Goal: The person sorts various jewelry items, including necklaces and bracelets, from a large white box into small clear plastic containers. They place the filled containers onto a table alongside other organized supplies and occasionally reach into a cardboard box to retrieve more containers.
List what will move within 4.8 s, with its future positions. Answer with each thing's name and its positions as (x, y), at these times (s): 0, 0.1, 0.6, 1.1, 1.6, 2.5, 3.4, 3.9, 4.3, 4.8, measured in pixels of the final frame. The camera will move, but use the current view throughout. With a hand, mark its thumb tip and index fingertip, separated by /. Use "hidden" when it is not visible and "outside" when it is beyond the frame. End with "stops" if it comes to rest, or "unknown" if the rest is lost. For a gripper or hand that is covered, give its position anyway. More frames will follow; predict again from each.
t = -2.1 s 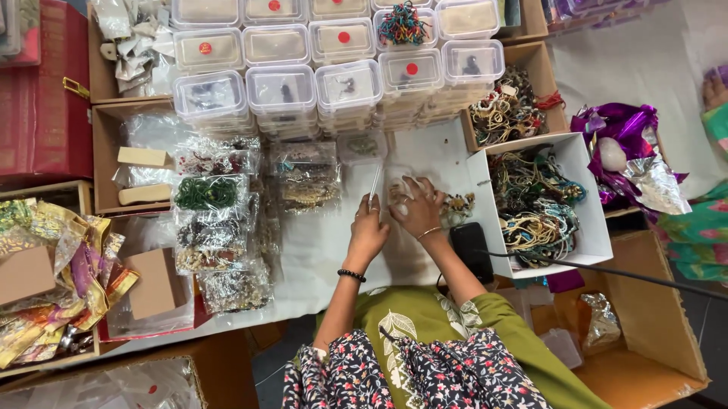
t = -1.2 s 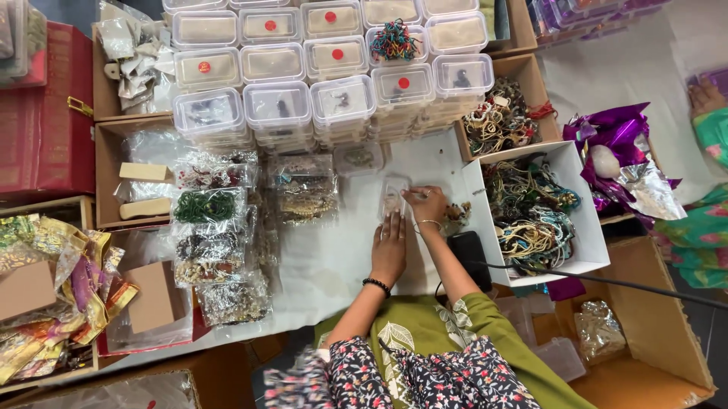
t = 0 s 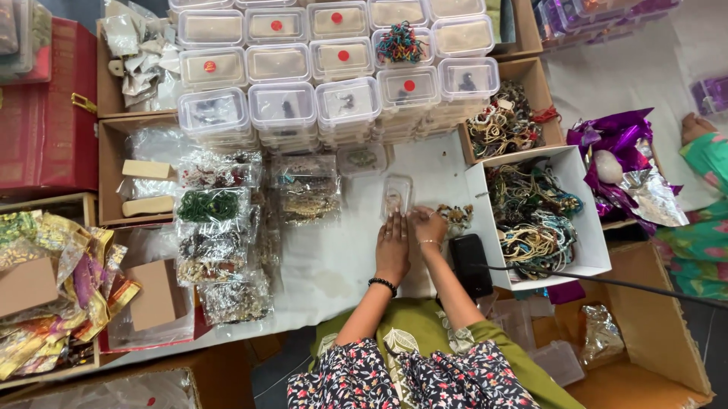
small clear plastic container: (396, 198) (397, 196) (396, 198) (413, 176) (410, 156) (397, 144) stops
left hand: (398, 249)/(402, 215) (399, 247)/(402, 215) (402, 248)/(402, 214) (397, 251)/(398, 218) (404, 256)/(392, 222) (260, 254)/(270, 248) (179, 181)/(173, 167) (158, 164)/(144, 149) (55, 389)/(21, 405) outside
right hand: (409, 209)/(417, 206) (409, 213)/(415, 209) (410, 212)/(420, 205) (414, 190)/(416, 197) (405, 166)/(404, 170) (395, 185)/(389, 200) (393, 185)/(389, 198) (387, 181)/(384, 194) (384, 168)/(382, 181) (385, 172)/(382, 183)

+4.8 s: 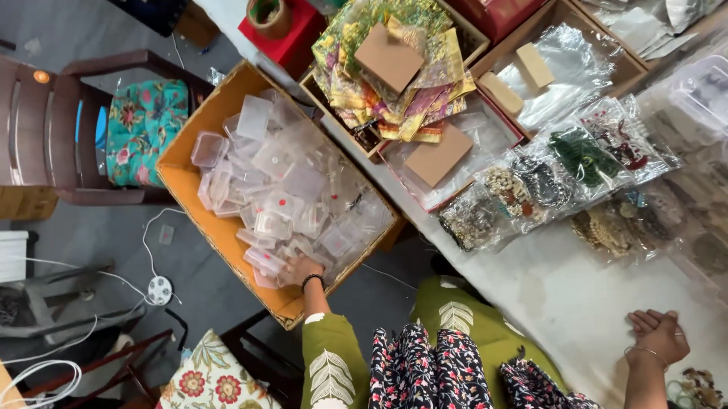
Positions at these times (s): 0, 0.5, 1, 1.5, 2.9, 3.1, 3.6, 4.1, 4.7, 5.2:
small clear container with red sticker: hidden hidden (275, 242) (293, 247) (599, 306) (597, 298) (594, 288) (608, 309) (612, 316) (612, 316)
left hand: (316, 262)/(293, 251) (312, 244)/(298, 241) (313, 248)/(282, 236) (300, 242)/(291, 228) (571, 308)/(598, 307) (570, 300)/(598, 301) (565, 292)/(592, 294) (584, 315)/(606, 317) (581, 318)/(614, 312) (570, 310)/(599, 292)
right hand: (674, 312)/(651, 311) (666, 305)/(641, 305) (680, 310)/(655, 308) (669, 299)/(644, 298) outside outside outside outside outside outside

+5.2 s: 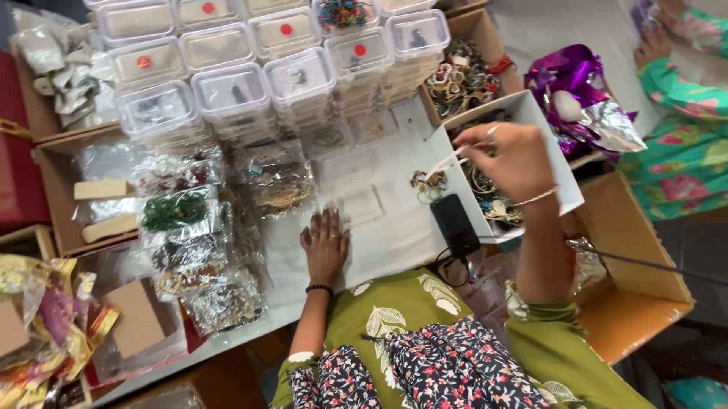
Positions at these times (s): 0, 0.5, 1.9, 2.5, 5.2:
small clear container with red sticker: (355, 207) (355, 207) (352, 207) (352, 205) (380, 117)
white beaded strand: (441, 165) (358, 205) hidden hidden hidden
left hand: (346, 234)/(333, 210) (341, 233)/(329, 211) (345, 233)/(326, 212) (343, 230)/(336, 211) (275, 347)/(254, 335)
right hand: (462, 152)/(459, 138) (358, 199)/(353, 194) (389, 215)/(366, 204) (372, 222)/(362, 209) (427, 126)/(425, 114)

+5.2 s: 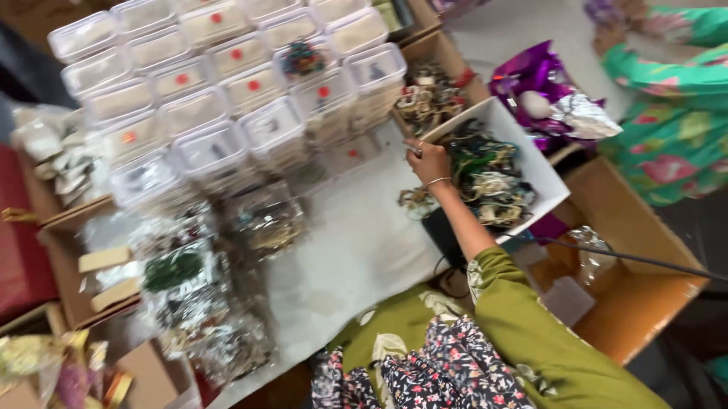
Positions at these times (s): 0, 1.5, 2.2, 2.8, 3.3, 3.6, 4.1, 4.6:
olive green beaded strand: hidden hidden hidden hidden hidden hidden (481, 153) (432, 162)
left hand: (282, 387)/(260, 376) (347, 259)/(325, 240) stops
right hand: (409, 151)/(405, 140) (509, 166)/(507, 161) (487, 150)/(488, 141) (468, 170)/(472, 163) (476, 163)/(479, 154) (471, 161)/(471, 162) (500, 138)/(507, 132) (461, 154)/(462, 141)

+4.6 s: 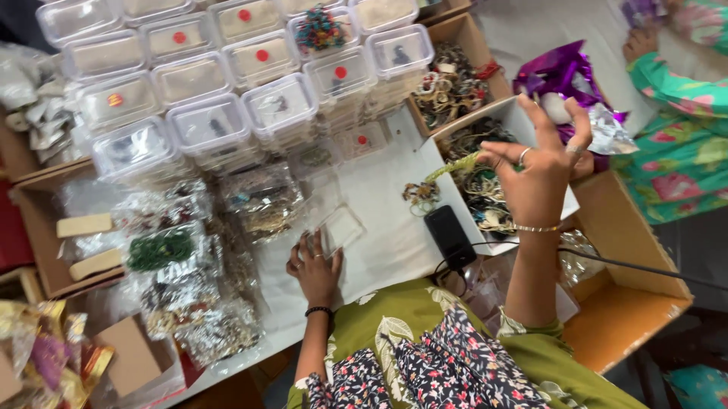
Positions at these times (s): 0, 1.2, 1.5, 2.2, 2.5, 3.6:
olive green beaded strand: (453, 167) (340, 232) (340, 232) (331, 230) (330, 232) hidden
left hand: (340, 252)/(318, 231) (340, 252)/(336, 239) (336, 252)/(331, 238) (332, 253)/(322, 238) (333, 253)/(326, 235) (324, 252)/(308, 236)
right hand: (483, 161)/(487, 147) (370, 220)/(358, 203) (366, 223)/(365, 214) (361, 267)/(346, 238) (360, 268)/(342, 230) (347, 242)/(341, 232)

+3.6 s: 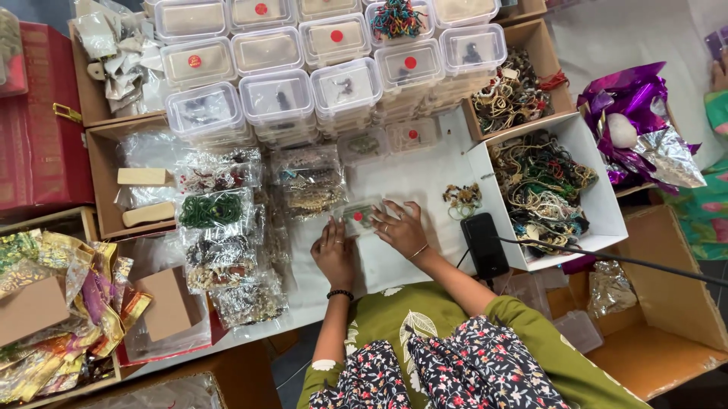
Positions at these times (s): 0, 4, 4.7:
small clear container with red sticker: (361, 217) (365, 137) (365, 137)
small dark looped bracelet: hidden (515, 109) (460, 169)
right hand: (376, 230)/(373, 219) (518, 100)/(521, 92) (473, 180)/(472, 172)

